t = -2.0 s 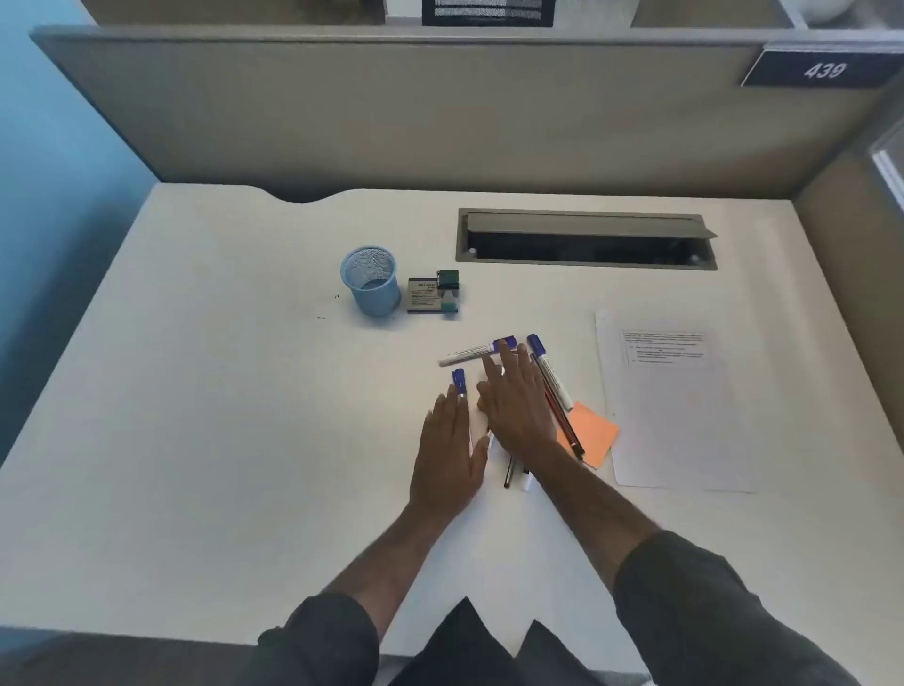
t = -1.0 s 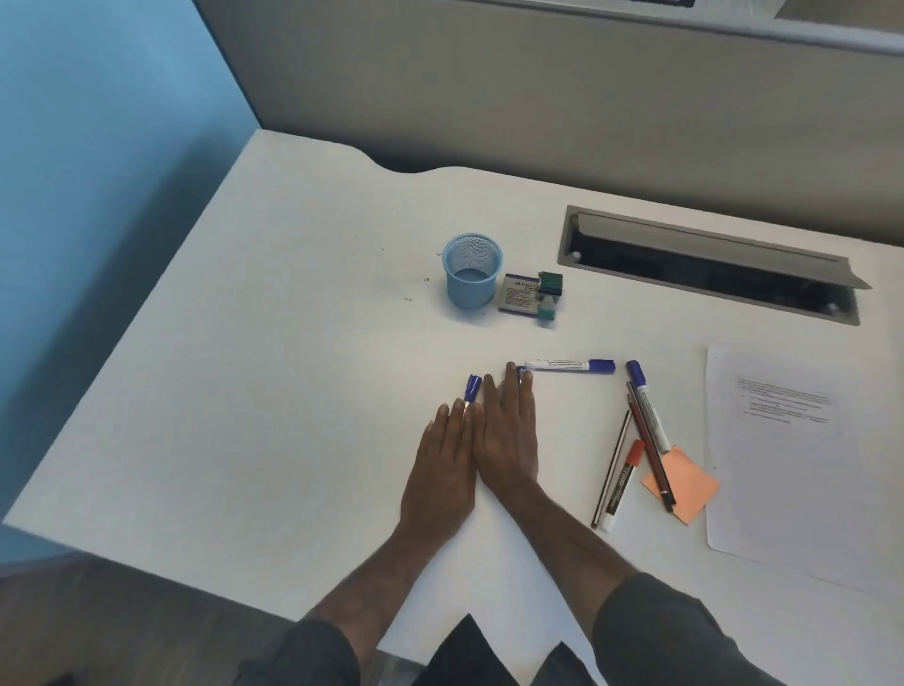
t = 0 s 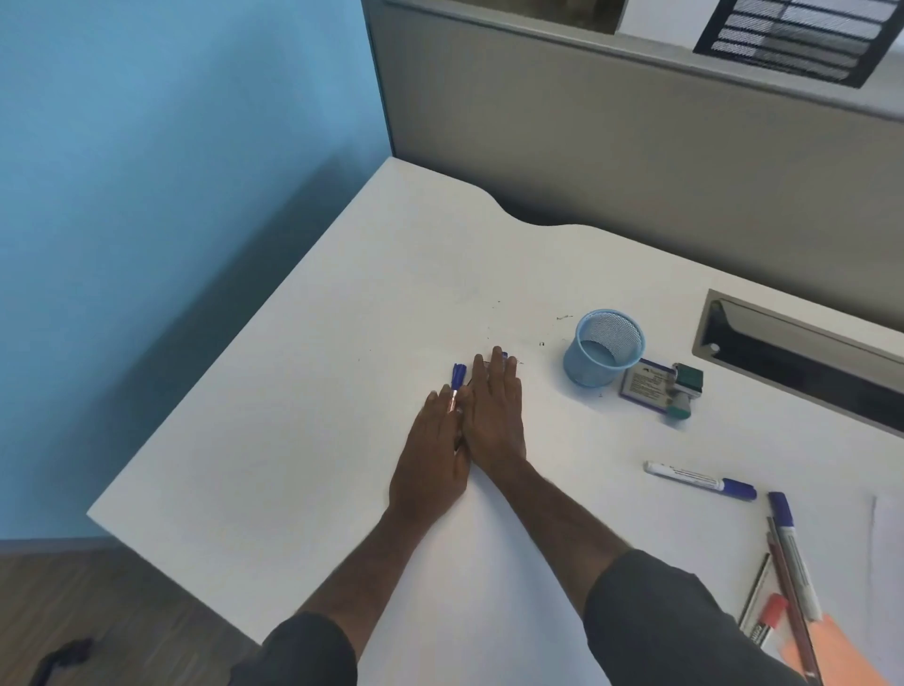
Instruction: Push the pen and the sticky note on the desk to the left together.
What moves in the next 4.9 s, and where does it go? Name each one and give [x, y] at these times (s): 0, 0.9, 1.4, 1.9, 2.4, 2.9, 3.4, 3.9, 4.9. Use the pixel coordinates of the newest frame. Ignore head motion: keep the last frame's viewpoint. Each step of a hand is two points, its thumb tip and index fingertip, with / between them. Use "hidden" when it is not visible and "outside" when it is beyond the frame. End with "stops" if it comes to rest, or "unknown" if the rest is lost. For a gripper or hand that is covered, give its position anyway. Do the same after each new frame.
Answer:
orange sticky note pad: [833, 658] [833, 658] [833, 658] [833, 658] hidden hidden hidden [837, 673] [605, 536]
white marker with blue cap: [795, 556] [795, 556] [795, 556] [795, 556] [791, 528] [790, 522] [792, 521] [763, 511] [579, 423]
white marker with blue cap: [699, 480] [699, 480] [699, 480] [699, 480] [712, 484] [726, 548] [747, 570] [722, 543] [529, 423]
white marker with blue cap: [456, 386] [454, 382] [441, 406] stops
white marker with red cap: hidden [483, 404] [463, 417] stops
white marker with red cap: [764, 627] [764, 627] [764, 627] [764, 627] [764, 627] [755, 657] [773, 637] hidden hidden
left hand: [463, 438]/[457, 397] [482, 447]/[472, 405] [565, 500]/[556, 451] [637, 542]/[643, 495] [694, 520]/[699, 473] [751, 620]/[708, 556] [787, 651]/[737, 585] [719, 618]/[728, 566] [529, 484]/[530, 440]
right hand: [472, 393]/[485, 360] [531, 428]/[543, 390] [633, 489]/[645, 452] [723, 553]/[759, 523] [808, 600]/[813, 552] [805, 593]/[796, 543] [813, 591]/[795, 542] [764, 576]/[762, 533] [555, 457]/[562, 434]

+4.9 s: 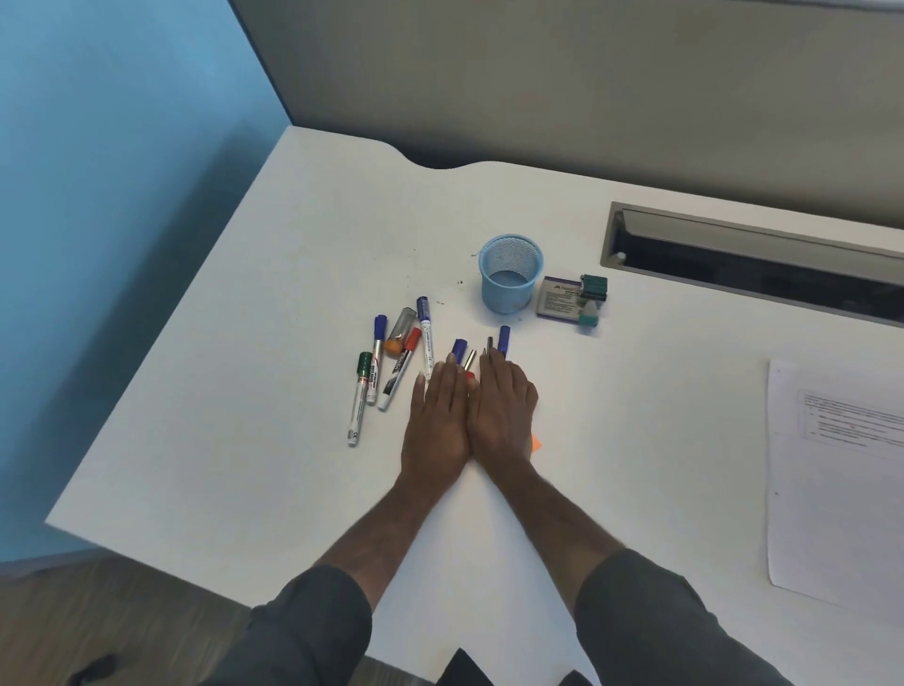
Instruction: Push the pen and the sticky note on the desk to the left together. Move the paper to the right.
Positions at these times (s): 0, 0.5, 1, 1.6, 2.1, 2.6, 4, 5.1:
orange sticky note pad: [534, 443] [480, 435] [473, 435] [463, 435] stops
printed sheet of paper: [843, 481] [843, 481] [843, 481] [843, 481] [843, 481] [843, 481] [755, 475] [702, 467]
white marker with blue cap: [503, 348] [457, 340] [452, 338] [440, 351] stops
white marker with blue cap: [456, 358] [423, 353] [420, 354] [424, 342] [402, 368] stops
left hand: [462, 412]/[457, 372] [429, 402]/[424, 360] [423, 402]/[412, 361] [442, 389]/[429, 353] [529, 419]/[517, 374] [613, 450]/[599, 405] [689, 550]/[684, 509] [603, 485]/[596, 449]
right hand: [478, 381]/[485, 360] [438, 363]/[435, 348] [433, 367]/[433, 348] [496, 381]/[507, 349] [597, 415]/[605, 380] [701, 455]/[708, 418] [730, 510]/[727, 488] [660, 472]/[676, 449]

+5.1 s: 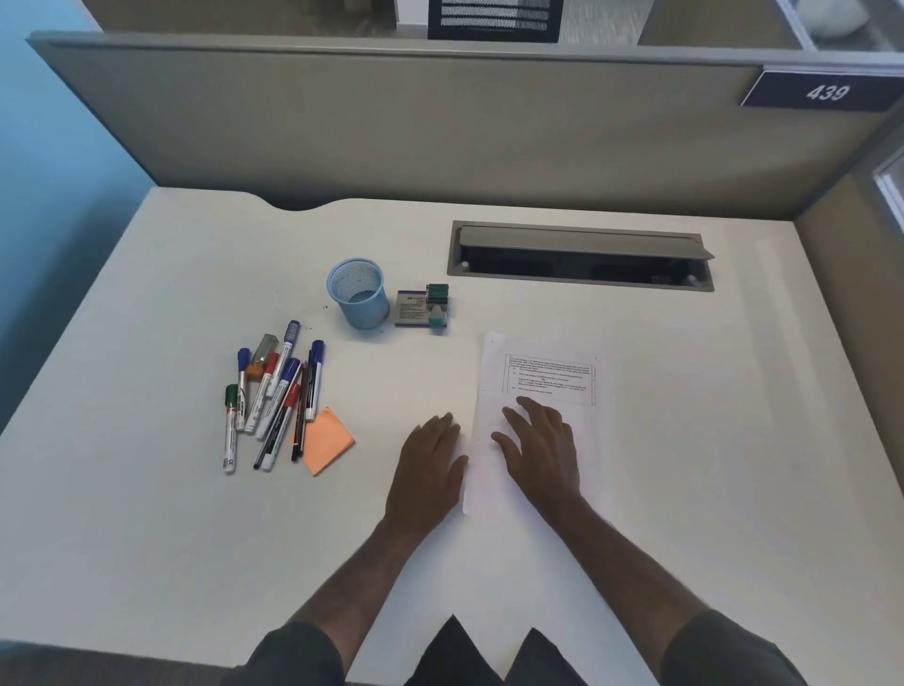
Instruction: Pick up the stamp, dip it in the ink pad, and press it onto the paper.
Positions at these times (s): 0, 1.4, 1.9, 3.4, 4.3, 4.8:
green and metal stamp: [438, 306] [437, 298] [467, 296] [425, 300] stops
left hand: [459, 459]/[452, 429] [405, 328]/[411, 301] [398, 320]/[411, 301] [398, 290]/[414, 287] stops
right hand: [503, 438]/[513, 416] [442, 331]/[436, 309] [479, 317]/[474, 296] [445, 308]/[436, 301] [439, 307]/[431, 278] [442, 303]/[434, 280]

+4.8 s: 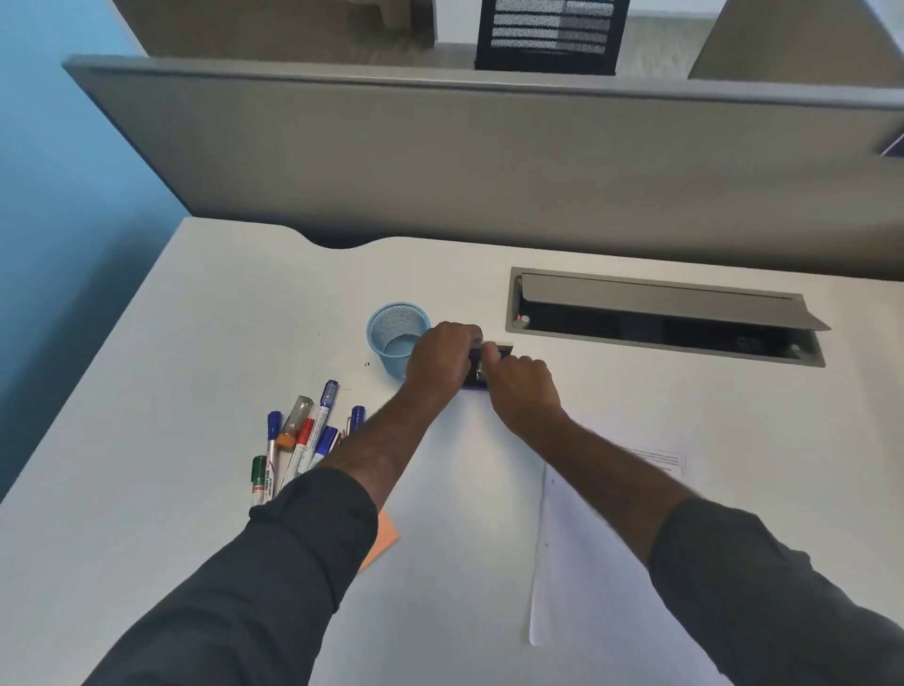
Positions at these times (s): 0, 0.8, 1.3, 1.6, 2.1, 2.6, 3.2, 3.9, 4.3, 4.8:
green and metal stamp: [483, 369] [501, 388] [513, 396] [527, 402] [609, 450] [701, 517] [698, 527] [684, 524] stops
left hand: [458, 354]/[474, 349] [455, 384]/[473, 366] [454, 401]/[470, 390] [472, 407]/[465, 382] [537, 503]/[516, 461] [592, 574]/[556, 513] stops
right hand: [506, 374]/[496, 345] [522, 408]/[516, 390] [525, 404]/[527, 401] [543, 409]/[537, 399] [623, 463]/[616, 448] [720, 523]/[704, 506] [720, 537]/[703, 517] [721, 541]/[707, 522] [714, 534]/[709, 519] [718, 534]/[710, 517]

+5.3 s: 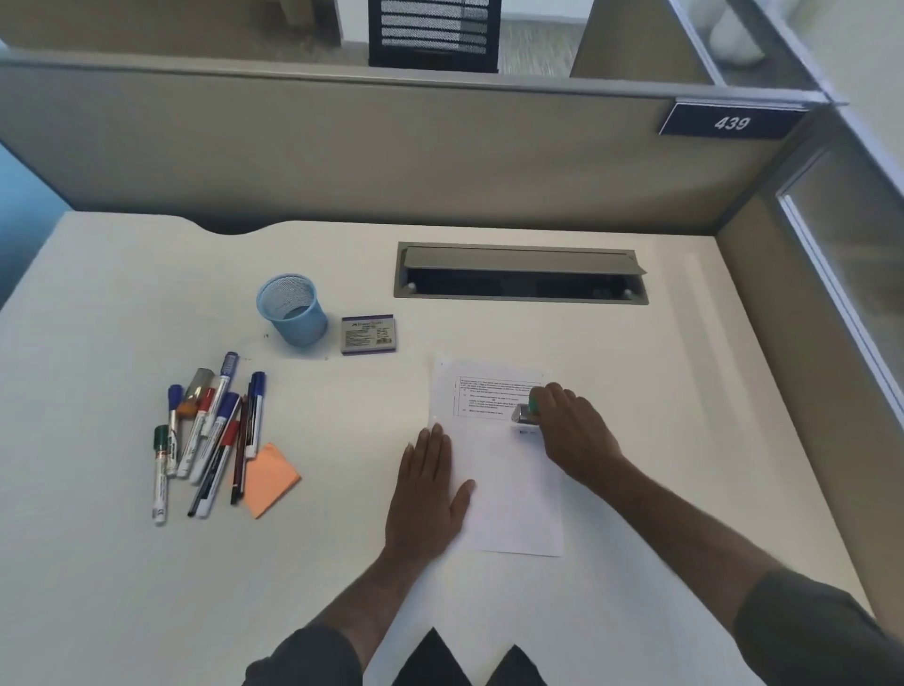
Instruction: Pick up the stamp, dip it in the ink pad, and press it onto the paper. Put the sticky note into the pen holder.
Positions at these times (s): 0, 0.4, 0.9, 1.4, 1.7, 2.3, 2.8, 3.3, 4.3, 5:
orange sticky note pad: [268, 480] [268, 480] [268, 480] [268, 480] [268, 480] [268, 480] [268, 480] [268, 480] [263, 483] [283, 521]
green and metal stamp: [527, 410] [515, 369] [468, 337] [406, 319] [384, 323] stops
left hand: [466, 483]/[440, 440] [466, 481]/[441, 439] [424, 461]/[411, 430] [388, 446]/[377, 415] [389, 447]/[379, 416] [388, 447]/[379, 414] [390, 445]/[381, 416] [326, 412]/[318, 390] [176, 429]/[184, 399] [237, 444]/[236, 432]
right hand: [557, 422]/[543, 411] [532, 371]/[523, 360] [483, 354]/[476, 336] [410, 339]/[407, 320] [393, 355]/[390, 334] [392, 352]/[390, 336] [388, 359]/[391, 339] [356, 380]/[364, 355] [261, 496]/[271, 451] [295, 499]/[302, 495]

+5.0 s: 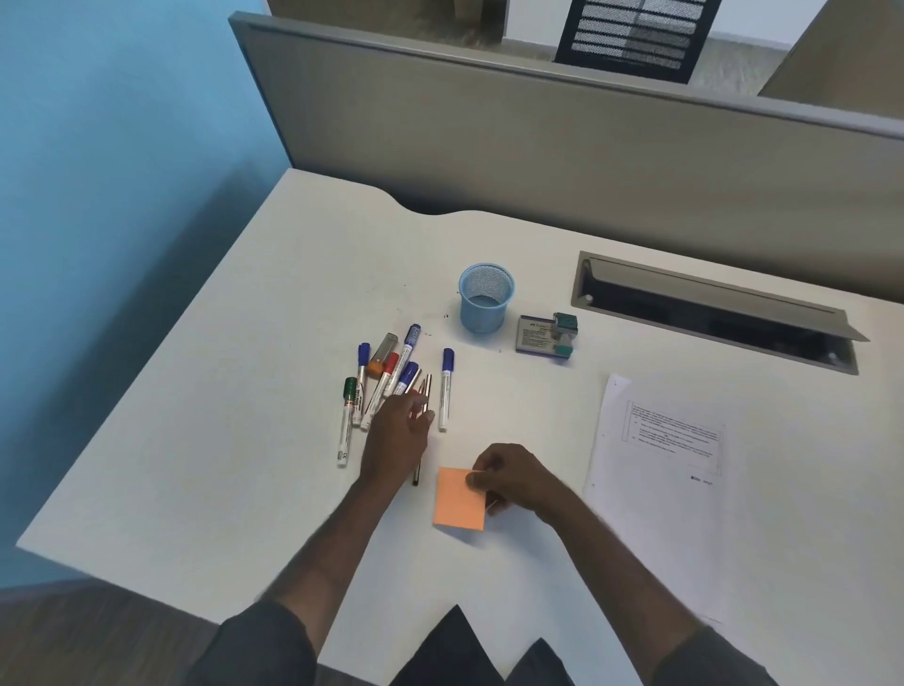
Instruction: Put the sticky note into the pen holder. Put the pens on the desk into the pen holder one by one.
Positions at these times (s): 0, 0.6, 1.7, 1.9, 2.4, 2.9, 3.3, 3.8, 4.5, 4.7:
orange sticky note pad: [460, 499] [470, 423] [493, 289] [492, 298] [487, 290] stops
white marker with blue cap: [445, 389] [445, 389] [445, 389] [445, 389] [450, 370] [454, 369] [455, 346] [444, 292] [467, 263] [469, 272]
left hand: [427, 414]/[425, 402] [449, 408]/[451, 404] [478, 276]/[485, 278] [478, 287]/[482, 290] [461, 292]/[464, 285] [428, 359]/[426, 356] [449, 332]/[449, 322] [431, 257]/[429, 249] [457, 253]/[453, 244] [462, 264]/[459, 257]
right hand: [473, 481]/[479, 479] [489, 422]/[487, 410] [462, 417]/[464, 411] [451, 406]/[458, 400] [444, 377]/[459, 375] [452, 374]/[459, 373] [454, 358]/[459, 345] [433, 390]/[445, 400] stops

